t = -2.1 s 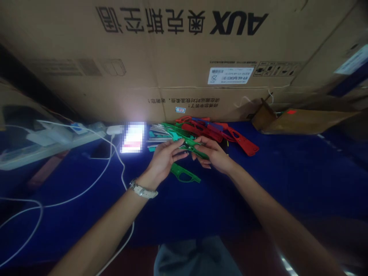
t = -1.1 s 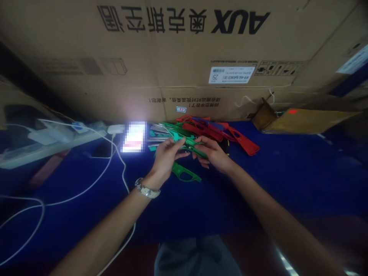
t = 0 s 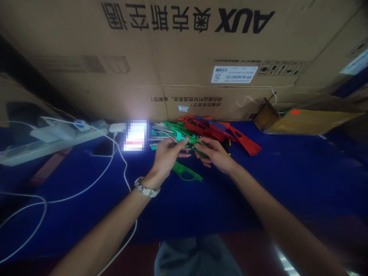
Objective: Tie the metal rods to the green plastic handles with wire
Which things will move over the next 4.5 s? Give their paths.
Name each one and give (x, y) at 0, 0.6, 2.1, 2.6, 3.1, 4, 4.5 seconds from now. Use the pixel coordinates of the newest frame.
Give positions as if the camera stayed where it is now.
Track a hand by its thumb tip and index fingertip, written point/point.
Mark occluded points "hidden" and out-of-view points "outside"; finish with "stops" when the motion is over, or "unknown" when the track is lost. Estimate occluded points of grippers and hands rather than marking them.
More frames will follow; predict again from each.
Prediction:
green plastic housing half: (195, 145) (195, 143) (194, 145) (194, 147) (195, 152) (195, 154) (197, 141)
white wire with small metal part: hidden hidden hidden (179, 143) (182, 138) (183, 136) (184, 135)
small teal plastic trigger: (180, 137) (180, 137) (171, 143) (175, 145) (178, 147) hidden hidden
left hand: (192, 138)/(180, 147) (193, 140)/(188, 141) (189, 140)/(186, 143) (188, 139)/(186, 144) (185, 144)/(184, 144) (190, 142)/(187, 145) (190, 139)/(187, 144)
right hand: (193, 145)/(197, 148) (200, 140)/(198, 145) (198, 153)/(193, 139) (191, 152)/(192, 152) (196, 147)/(195, 149) (196, 160)/(197, 153) (197, 147)/(197, 138)

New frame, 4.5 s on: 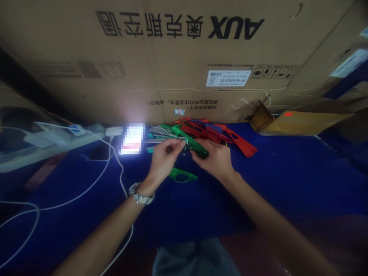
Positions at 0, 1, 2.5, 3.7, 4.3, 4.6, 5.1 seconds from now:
white wire with small metal part: (179, 138) (179, 139) (179, 139) (178, 141) (178, 142) (178, 144) (173, 149)
left hand: (185, 142)/(183, 147) (186, 144)/(185, 143) (189, 144)/(182, 143) (189, 145)/(185, 146) (189, 146)/(186, 148) (190, 150)/(188, 149) (186, 154)/(185, 151)

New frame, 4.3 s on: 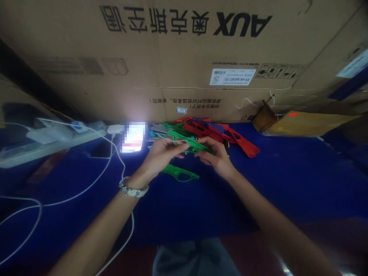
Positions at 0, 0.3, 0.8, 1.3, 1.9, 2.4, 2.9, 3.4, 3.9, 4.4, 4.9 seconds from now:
green plastic housing half: (193, 144) (194, 146) (195, 149) (195, 147) (194, 148) (193, 147) (189, 148) (182, 157) (172, 154) (159, 146) (158, 144)
green plastic handle with loop: (180, 173) (180, 173) (180, 173) (180, 173) (180, 173) (180, 173) (180, 173) (175, 178) stops
white wire with small metal part: (181, 141) (181, 143) (176, 147) (178, 146) (178, 145) (178, 143) (177, 142) (173, 141) (164, 140) (165, 138) (166, 137)
left hand: (192, 145)/(189, 146) (193, 149)/(191, 148) (189, 152)/(188, 150) (191, 152)/(188, 146) (191, 150)/(187, 148) (189, 146)/(187, 144) (185, 143)/(181, 146) (179, 144)/(177, 146) (165, 139)/(164, 139) (151, 131)/(148, 132) (153, 131)/(150, 133)
right hand: (196, 154)/(196, 146) (198, 154)/(196, 146) (202, 152)/(197, 146) (200, 152)/(198, 147) (199, 151)/(199, 148) (197, 149)/(200, 146) (192, 152)/(192, 150) (207, 149)/(200, 146) (198, 155)/(196, 153) (177, 155)/(177, 155) (175, 155)/(176, 155)

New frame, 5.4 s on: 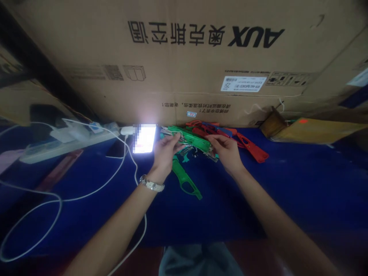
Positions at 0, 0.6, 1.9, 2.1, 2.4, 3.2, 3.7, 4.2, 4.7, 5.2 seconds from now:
green plastic housing half: (194, 140) (197, 137) (197, 137) (197, 137) (200, 144) (198, 146) (197, 147) (200, 146) stops
white wire with small metal part: (179, 138) (186, 138) (194, 140) (193, 140) (189, 138) (189, 140) (188, 140) (191, 139) stops
left hand: (182, 133)/(177, 139) (189, 138)/(185, 142) (198, 143)/(193, 146) (195, 140)/(191, 144) (190, 137)/(186, 141) (191, 141)/(187, 147) (191, 141)/(186, 146) (194, 142)/(186, 146) (195, 143)/(185, 148) (198, 145)/(188, 150)
right hand: (208, 137)/(206, 137) (198, 144)/(197, 144) (202, 141)/(202, 147) (205, 137)/(199, 145) (205, 145)/(205, 139) (199, 153)/(197, 145) (197, 153)/(199, 149) (199, 152)/(202, 150) stops

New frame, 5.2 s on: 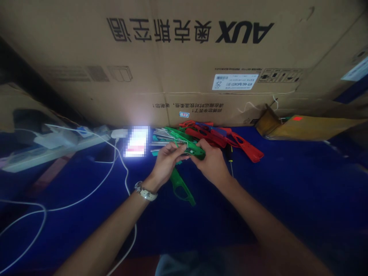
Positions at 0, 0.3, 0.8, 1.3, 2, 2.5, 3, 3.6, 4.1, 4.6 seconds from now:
green plastic housing half: (192, 147) (192, 147) (190, 148) (191, 149) (190, 151) (191, 155) (192, 156) (190, 152) (183, 154) (193, 147)
white wire with small metal part: (183, 142) (182, 141) (179, 139) (177, 141) (179, 140) (180, 142) (179, 143) (180, 141) (174, 143) (184, 135)
small teal plastic trigger: hidden hidden hidden hidden hidden hidden hidden (165, 159) (163, 156) (175, 147)
left hand: (188, 147)/(179, 153) (188, 147)/(182, 150) (177, 138)/(173, 137) (172, 136)/(169, 137) (185, 149)/(186, 149) (186, 150)/(183, 153) (186, 152)/(183, 154) (160, 142)/(161, 144) (167, 162)/(170, 159) (175, 151)/(174, 145)
right hand: (192, 155)/(195, 152) (191, 156)/(194, 153) (185, 154)/(190, 153) (187, 156)/(191, 154) (185, 155)/(186, 155) (196, 162)/(188, 153) (192, 160)/(190, 155) (185, 153)/(191, 158) (178, 156)/(186, 161) (188, 148)/(193, 152)

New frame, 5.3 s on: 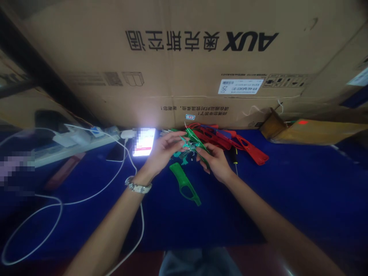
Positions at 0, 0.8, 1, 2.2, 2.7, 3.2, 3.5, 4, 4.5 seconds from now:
green plastic housing half: (199, 145) (198, 145) (198, 145) (198, 148) (197, 148) (196, 148) (197, 148) (197, 149) (198, 153)
white wire with small metal part: (191, 136) (191, 137) (191, 137) (190, 138) (187, 139) (187, 139) (188, 139) (186, 142) (186, 147)
left hand: (187, 143)/(187, 135) (189, 141)/(185, 141) (192, 144)/(187, 138) (193, 146)/(183, 142) (193, 146)/(188, 145) (193, 146)/(189, 144) (194, 146)/(190, 146) (193, 147)/(190, 149) (196, 155)/(194, 153)
right hand: (195, 147)/(200, 153) (195, 148)/(199, 153) (195, 147)/(199, 153) (192, 150)/(197, 156) (191, 153)/(195, 155) (190, 155)/(194, 154) (191, 155)/(194, 155) (191, 157)/(199, 146) (196, 160)/(197, 150)

